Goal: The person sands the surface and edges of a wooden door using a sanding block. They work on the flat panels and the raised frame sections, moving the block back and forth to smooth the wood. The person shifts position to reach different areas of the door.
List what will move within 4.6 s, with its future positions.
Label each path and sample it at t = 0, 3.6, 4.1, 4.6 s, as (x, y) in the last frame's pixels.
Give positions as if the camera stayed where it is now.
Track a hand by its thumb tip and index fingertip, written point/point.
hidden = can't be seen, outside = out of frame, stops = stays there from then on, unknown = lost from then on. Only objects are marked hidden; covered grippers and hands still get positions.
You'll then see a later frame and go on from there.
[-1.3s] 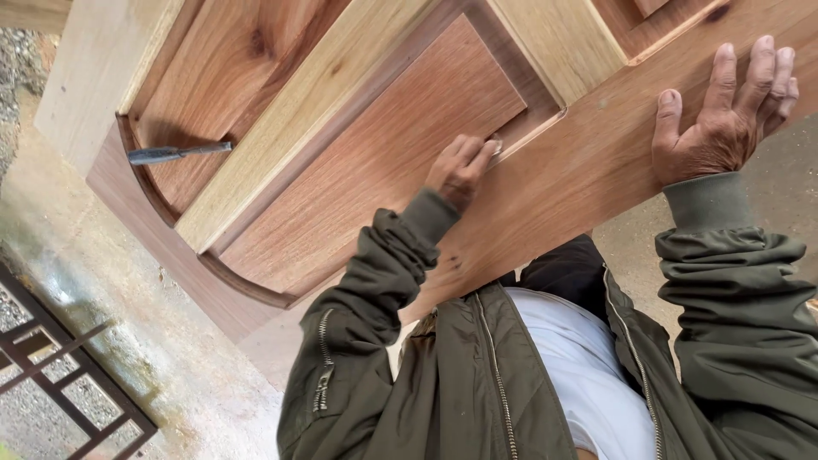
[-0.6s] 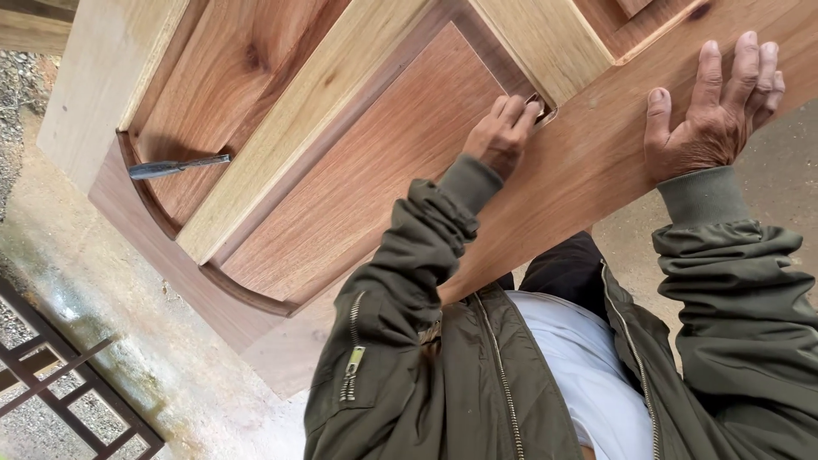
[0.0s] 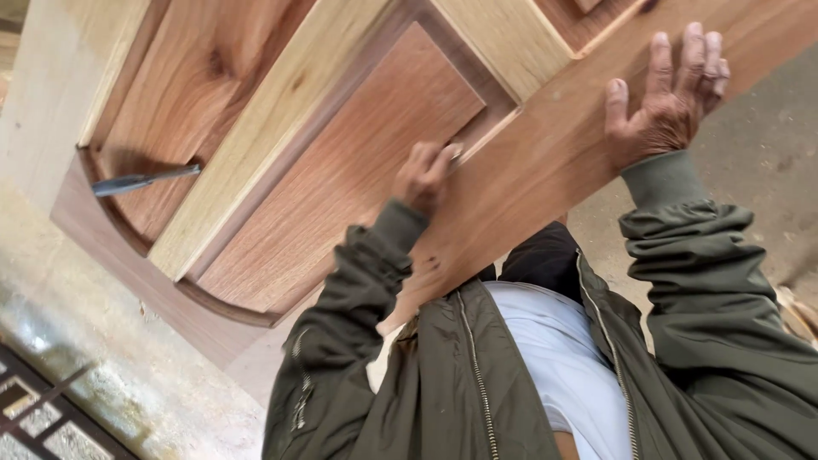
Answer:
folded piece of sandpaper: (455, 151) (479, 121) (474, 124) (483, 117)
left hand: (443, 154)/(459, 143) (454, 134)/(462, 130) (456, 133)/(459, 135) (466, 127)/(463, 133)
right hand: (612, 83)/(657, 36) (626, 78)/(652, 82) (630, 77)/(650, 81) (625, 84)/(661, 43)

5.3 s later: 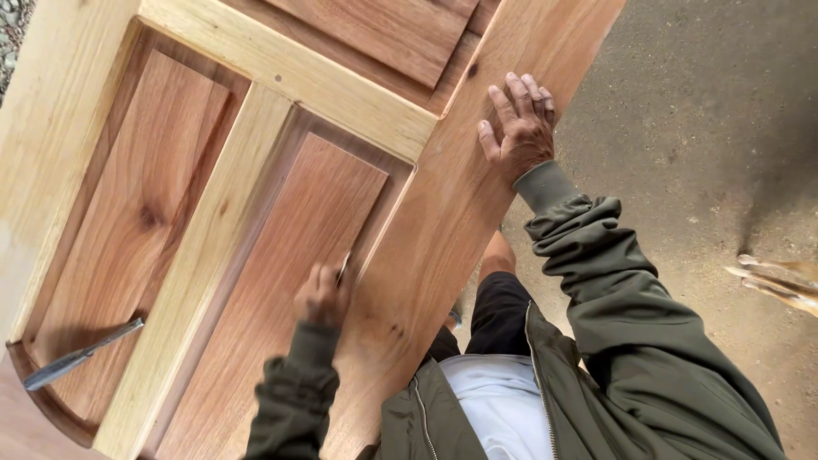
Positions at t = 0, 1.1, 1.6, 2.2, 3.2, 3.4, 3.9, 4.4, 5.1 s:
folded piece of sandpaper: (344, 267) (350, 251) (371, 212) (386, 181) (367, 229) (338, 285) (332, 302) (329, 307) (314, 346)
left hand: (348, 261)/(339, 274) (354, 254)/(344, 261) (373, 220)/(362, 228) (383, 190)/(378, 190) (353, 255)/(348, 254) (327, 391)/(323, 393) outside outside outside
right hand: (482, 125)/(491, 90) (480, 127)/(489, 93) (481, 128)/(490, 94) (450, 146)/(447, 118) (373, 220)/(368, 220) (348, 271)/(350, 271) (334, 294)/(343, 291) (322, 308)/(336, 298) (305, 350)/(316, 335)

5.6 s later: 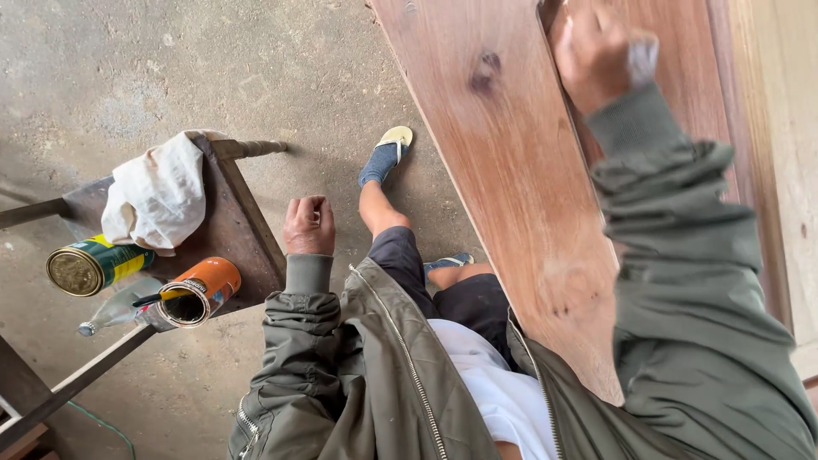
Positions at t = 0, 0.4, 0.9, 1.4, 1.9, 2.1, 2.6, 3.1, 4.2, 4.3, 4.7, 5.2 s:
folded piece of sandpaper: (564, 6) (564, 17) (564, 7) (641, 287) (566, 14) (617, 187) (639, 241) (658, 287) (599, 142) (629, 214) (578, 76) (584, 66)
left hand: (324, 203)/(323, 203) (320, 200)/(320, 200) (317, 201)/(316, 202) (375, 196)/(374, 195) (329, 184)/(329, 185) (341, 192)/(340, 192) (334, 179)/(333, 182) (374, 201)/(374, 200) (363, 143)/(360, 141) (359, 140)/(355, 136) (348, 138)/(345, 136) (339, 133)/(335, 132)
right hand: (581, 31)/(590, 55) (582, 32)/(585, 55) (574, 15)/(585, 35) (644, 272)/(651, 309) (577, 29)/(578, 26) (618, 181)/(624, 204) (567, 26)/(579, 45) (656, 282)/(669, 299) (603, 146)/(607, 149) (621, 208)/(625, 207) (579, 87)/(582, 80) (582, 63)/(583, 51)

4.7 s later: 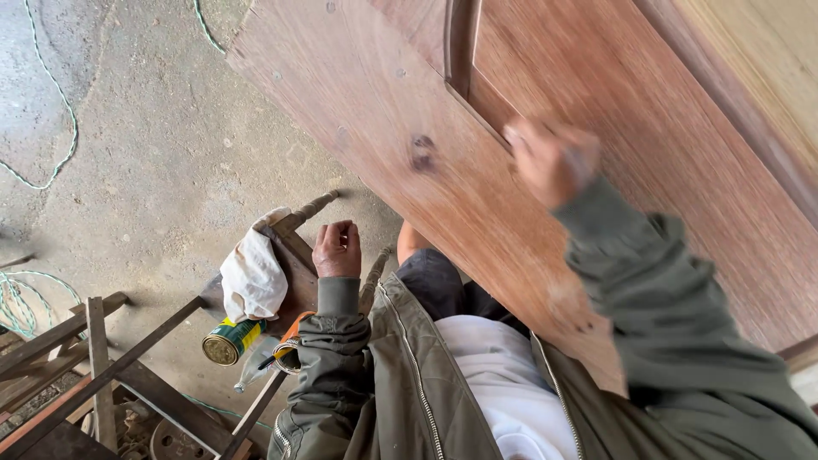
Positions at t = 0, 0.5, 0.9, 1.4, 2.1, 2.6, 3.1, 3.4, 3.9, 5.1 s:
folded piece of sandpaper: (514, 133) (511, 129) (515, 128) (580, 198) (689, 322) (557, 177) (568, 196) (484, 105) (725, 355) (612, 264)
left hand: (352, 226)/(349, 225) (347, 221)/(344, 221) (341, 219)/(338, 219) (337, 229)/(336, 228) (365, 239)/(365, 238) (389, 198)/(361, 187) (400, 179)/(347, 176) (401, 182)/(351, 176) (397, 177)/(345, 172) (394, 181)/(345, 172)
right hand: (519, 141)/(517, 137) (510, 125)/(504, 117) (504, 122)/(504, 120) (569, 188)/(567, 186) (688, 311)/(682, 311) (566, 187)/(566, 188) (568, 192)/(567, 188) (487, 109)/(492, 111) (716, 345)/(718, 349) (639, 278)/(616, 263)

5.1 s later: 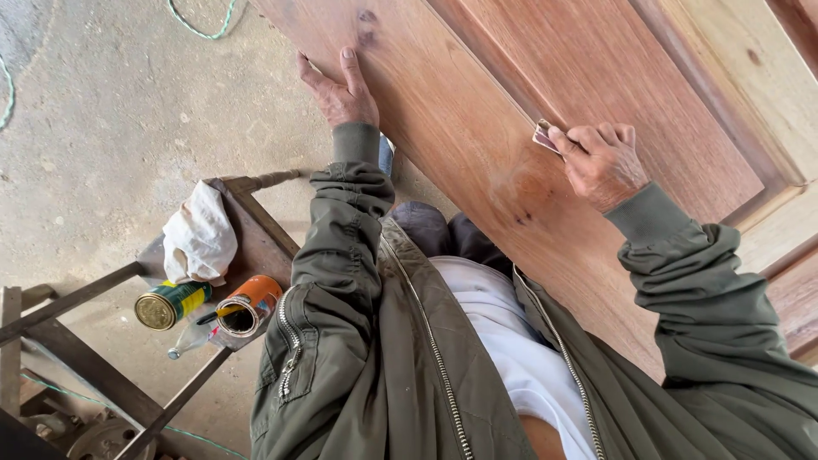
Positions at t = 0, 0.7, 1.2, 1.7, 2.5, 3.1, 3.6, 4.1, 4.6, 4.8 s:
folded piece of sandpaper: (547, 135) (554, 139) (562, 137) (555, 137) (548, 133) (561, 154) (559, 133) (551, 141) (561, 147) (542, 129)
left hand: (343, 52)/(296, 54) (340, 54)/(296, 55) (340, 51)/(295, 53) (552, 136)/(546, 115) (448, 121)/(430, 95) (554, 136)/(556, 121) (542, 140)/(547, 136) (545, 130)/(550, 124) (429, 83)/(424, 74) (427, 92)/(411, 67)
right hand: (572, 149)/(550, 131) (560, 154)/(549, 127) (568, 149)/(570, 149) (566, 148)/(557, 137) (553, 146)/(545, 120) (564, 149)/(556, 162) (548, 150)/(553, 166) (568, 172)/(554, 140) (569, 166)/(561, 143) (551, 147)/(544, 122)

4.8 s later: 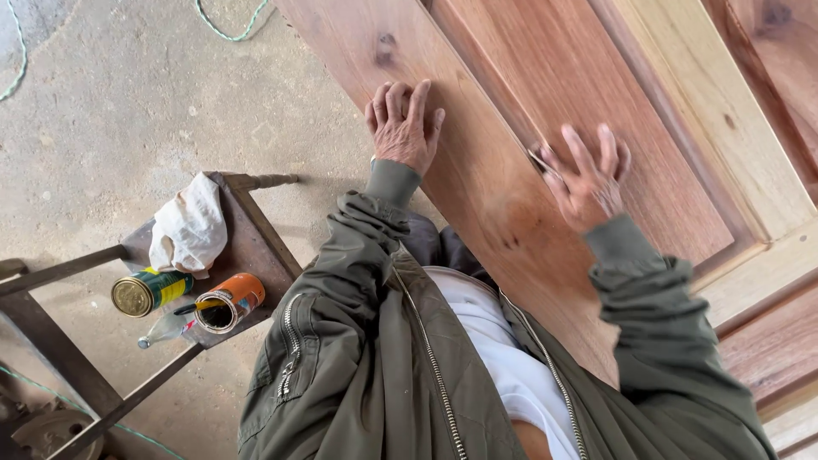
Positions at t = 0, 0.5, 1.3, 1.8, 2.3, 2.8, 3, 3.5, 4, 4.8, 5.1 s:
folded piece of sandpaper: (539, 157) (552, 175) (537, 146) (442, 10) (438, 7) (436, 5) (460, 41) (508, 108) (515, 120) (464, 48) (559, 176)
left hand: (438, 110)/(426, 85) (427, 100)/(416, 79) (425, 102)/(412, 77) (421, 96)/(411, 73) stops
right hand: (547, 175)/(543, 151) (557, 186)/(552, 162) (543, 160)/(535, 139) (466, 34)/(450, 11) (461, 24)/(445, 6) (463, 26)/(434, 2) (472, 47)/(450, 26) (523, 122)/(507, 98) (533, 129)/(519, 112) (487, 66)/(473, 41) (580, 180)/(554, 160)

